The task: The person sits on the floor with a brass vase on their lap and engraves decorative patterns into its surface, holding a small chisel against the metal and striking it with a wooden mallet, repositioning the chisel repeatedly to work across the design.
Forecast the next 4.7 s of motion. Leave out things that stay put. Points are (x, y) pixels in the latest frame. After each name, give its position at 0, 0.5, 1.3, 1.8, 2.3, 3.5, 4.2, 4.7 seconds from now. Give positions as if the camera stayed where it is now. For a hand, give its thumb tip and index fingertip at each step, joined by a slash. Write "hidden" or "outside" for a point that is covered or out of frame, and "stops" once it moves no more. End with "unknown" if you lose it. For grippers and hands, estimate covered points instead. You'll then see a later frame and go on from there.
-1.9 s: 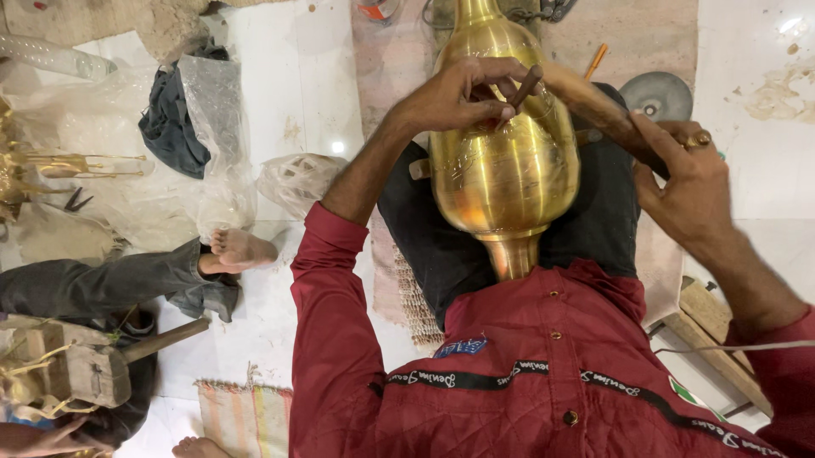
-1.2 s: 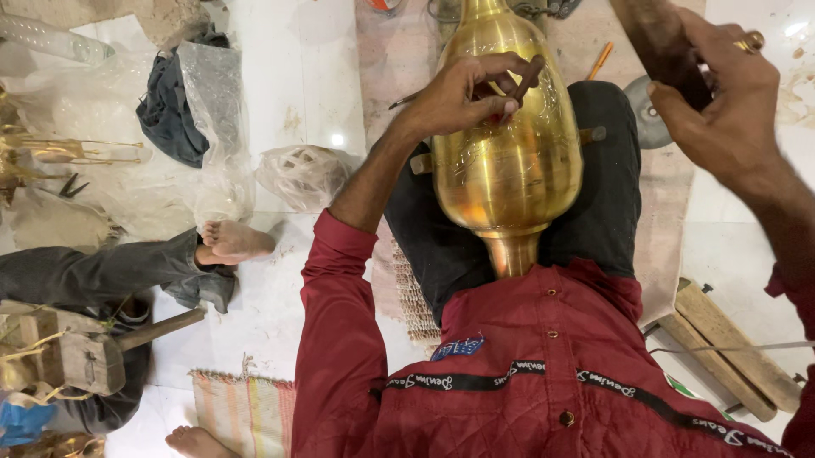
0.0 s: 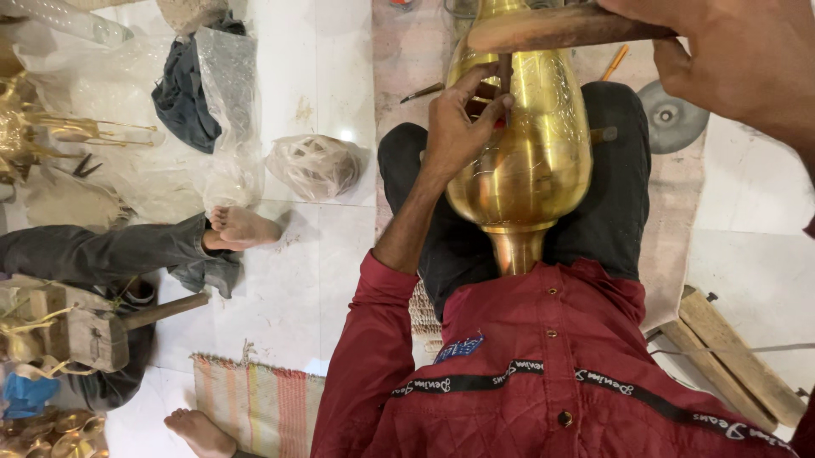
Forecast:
small metal chisel: (504, 80) (532, 75) (538, 71) (510, 76) (529, 75) (558, 100) (423, 40) (421, 63)
wooden stick mallet: (586, 27) (633, 79) (672, 43) (596, 23) (629, 87) (682, 118) (661, 140) (621, 139)
left hand: (512, 96)/(504, 64) (526, 94)/(535, 53) (532, 99)/(543, 63) (516, 97)/(511, 61) (525, 94)/(531, 52) (536, 102)/(575, 86) (438, 54)/(429, 23) (422, 51)/(440, 52)
right hand: (651, 44)/(633, 4) (678, 113)/(660, 68) (680, 71)/(672, 28) (673, 42)/(656, 11) (683, 112)/(659, 66) (671, 170)/(689, 120) (653, 197)/(678, 152) (579, 186)/(593, 172)

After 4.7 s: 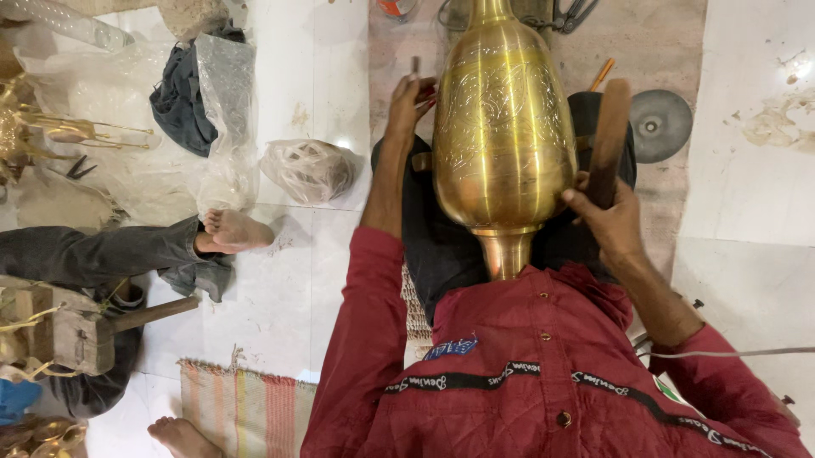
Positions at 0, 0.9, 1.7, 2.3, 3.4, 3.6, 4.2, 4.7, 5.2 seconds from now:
small metal chisel: (415, 74) (439, 54) (556, 101) (555, 97) (552, 96) (543, 89) (535, 86) (538, 90) (518, 91)
wooden stick mallet: (607, 150) (593, 169) (624, 164) (609, 161) (638, 96) (694, 74) (686, 66) (620, 66) (593, 46)
left hand: (417, 63)/(434, 64) (449, 36)/(456, 51) (540, 118)/(567, 97) (541, 112)/(574, 75) (534, 113)/(562, 78) (533, 110)/(556, 71) (530, 108)/(543, 65) (528, 109)/(543, 72) (519, 109)/(518, 74)
right hand: (568, 195)/(581, 182) (555, 202)/(571, 181) (625, 216)/(644, 168) (626, 210)/(635, 164) (664, 135)/(679, 80) (680, 111)/(706, 50) (669, 100)/(691, 39) (669, 98)/(669, 41) (664, 73)/(643, 27)

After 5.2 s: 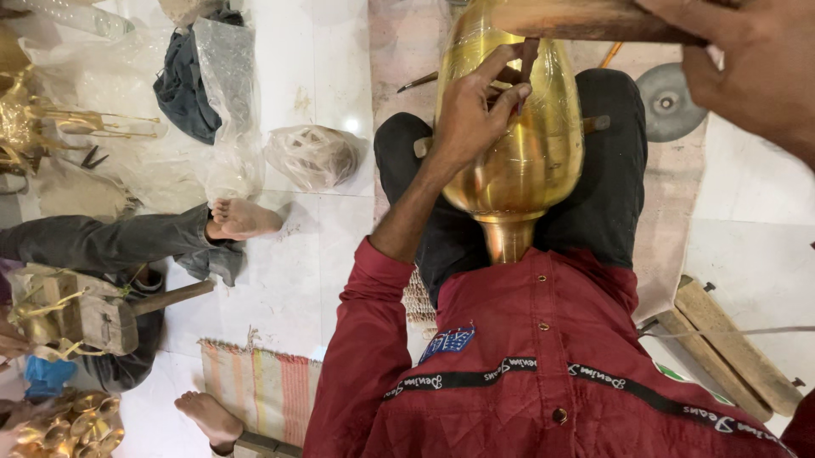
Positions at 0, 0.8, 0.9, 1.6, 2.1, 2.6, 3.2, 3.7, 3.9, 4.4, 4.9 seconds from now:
small metal chisel: (526, 67) (504, 80) (505, 81) (538, 66) (559, 68) (567, 90) (560, 74) (558, 75) (557, 77) (408, 54) (408, 52)
wooden stick mallet: (605, 18) (595, 42) (601, 46) (714, 31) (660, 80) (658, 107) (636, 121) (727, 84) (678, 86) (618, 140) (613, 147)
left hand: (528, 87)/(526, 49) (514, 96)/(495, 64) (515, 96)/(496, 63) (531, 88)/(541, 44) (546, 88)/(570, 42) (542, 97)/(583, 69) (548, 89)/(573, 46) (545, 89)/(572, 49) (539, 90)/(569, 53) (424, 62)/(407, 33) (415, 46)/(429, 53)
right hand: (682, 45)/outside (681, 57)/(641, 26) (690, 59)/(644, 23) (703, 53)/(689, 11) (694, 128)/(699, 68) (685, 159)/(711, 111) (658, 171)/(661, 125) (688, 123)/(722, 57) (695, 133)/(713, 77) (628, 190)/(641, 146) (579, 165)/(579, 160)

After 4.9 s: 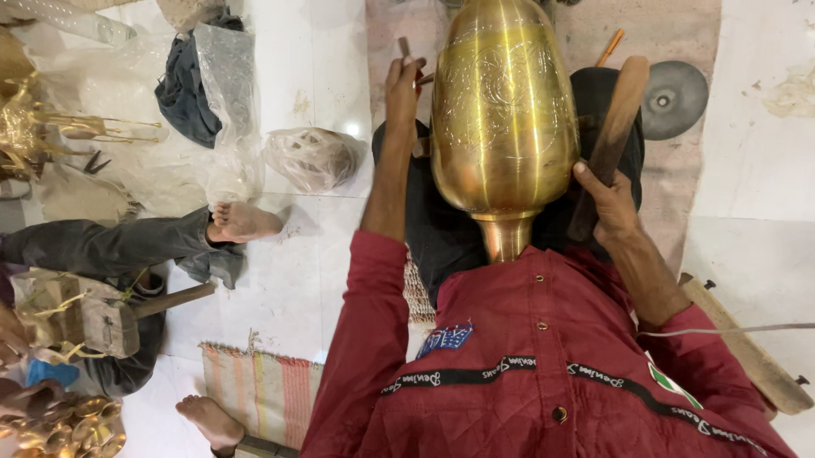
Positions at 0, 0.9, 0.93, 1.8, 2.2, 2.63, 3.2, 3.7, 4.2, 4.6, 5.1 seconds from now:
small metal chisel: (406, 56) (405, 57) (401, 54) (457, 120) (483, 89) (483, 84) (491, 88) (483, 97) (487, 106) (485, 110) (489, 118)
wooden stick mallet: (610, 146) (624, 139) (632, 138) (573, 52) (573, 38) (561, 26) (532, 35) (515, 37) (522, 58) (514, 62) (528, 71)
left hand: (413, 49)/(426, 56) (417, 52)/(418, 48) (414, 54)/(415, 48) (476, 120)/(455, 110) (492, 106)/(473, 64) (493, 102)/(477, 59) (497, 107)/(482, 67) (495, 112)/(475, 77) (495, 117)/(474, 84) (495, 121)/(474, 92) (497, 123)/(478, 101)
right hand: (577, 165)/(577, 160) (600, 182)/(620, 174) (609, 181)/(632, 173) (660, 67)/(624, 44) (657, 45)/(609, 19) (643, 45)/(624, 24) (621, 50)/(611, 35) (612, 60)/(581, 39) (610, 66)/(561, 32) (614, 79)/(551, 42) (609, 87)/(549, 54)

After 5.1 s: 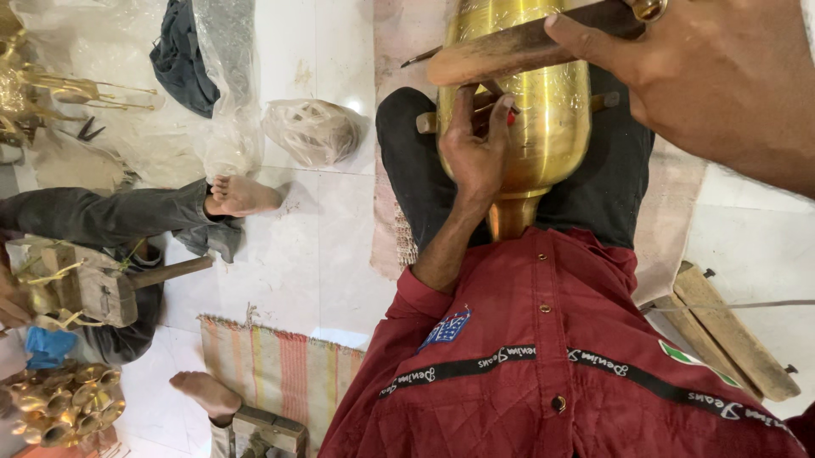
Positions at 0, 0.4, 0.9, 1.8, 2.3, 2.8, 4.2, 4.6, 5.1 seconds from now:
small metal chisel: (497, 94) (500, 110) (504, 118) (555, 67) (562, 70) (562, 70) (564, 102) (567, 108) (574, 109)
wooden stick mallet: (541, 43) (536, 59) (561, 71) (617, 130) (646, 110) (672, 89) (656, 121) (644, 130) (687, 144)
left hand: (504, 100)/(486, 76) (508, 109)/(490, 85) (517, 113)/(500, 103) (548, 88)/(566, 35) (553, 90)/(587, 34) (550, 91)/(576, 44) (537, 100)/(589, 83) (534, 109)/(588, 94) (541, 117)/(584, 99)
right hand: (626, 62)/(564, 24) (638, 76)/(569, 38) (622, 83)/(564, 50) (638, 180)/(644, 134) (669, 159)/(675, 111) (687, 135)/(703, 75) (657, 179)/(684, 129) (657, 191)/(682, 152) (658, 195)/(696, 148)

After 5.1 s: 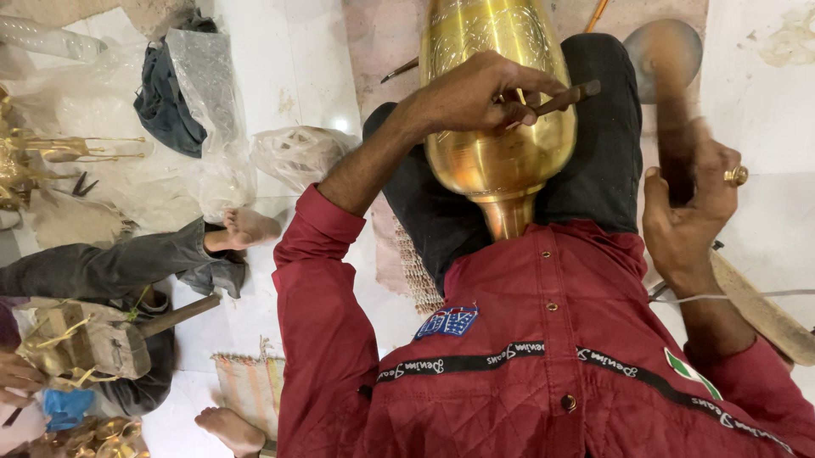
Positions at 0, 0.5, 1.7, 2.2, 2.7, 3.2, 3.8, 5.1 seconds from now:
small metal chisel: (558, 102) (549, 116) (530, 92) (525, 76) (403, 14) (414, 19) (502, 15) (574, 101)
wooden stick mallet: (675, 121) (678, 124) (659, 131) (603, 137) (633, 103) (603, 99) (626, 134) (631, 152)
left hand: (526, 114)/(566, 90) (515, 117)/(562, 97) (510, 108)/(544, 82) (511, 92)/(543, 53) outside (422, 3)/(439, 9) (503, 28)/(509, 12) (545, 109)/(576, 100)
right hand: (653, 175)/(684, 124) (648, 185)/(675, 146) (646, 194)/(678, 150) (619, 197)/(631, 145) (574, 159)/(587, 148) (549, 163)/(569, 124) (611, 185)/(630, 156) (629, 196)/(671, 153)

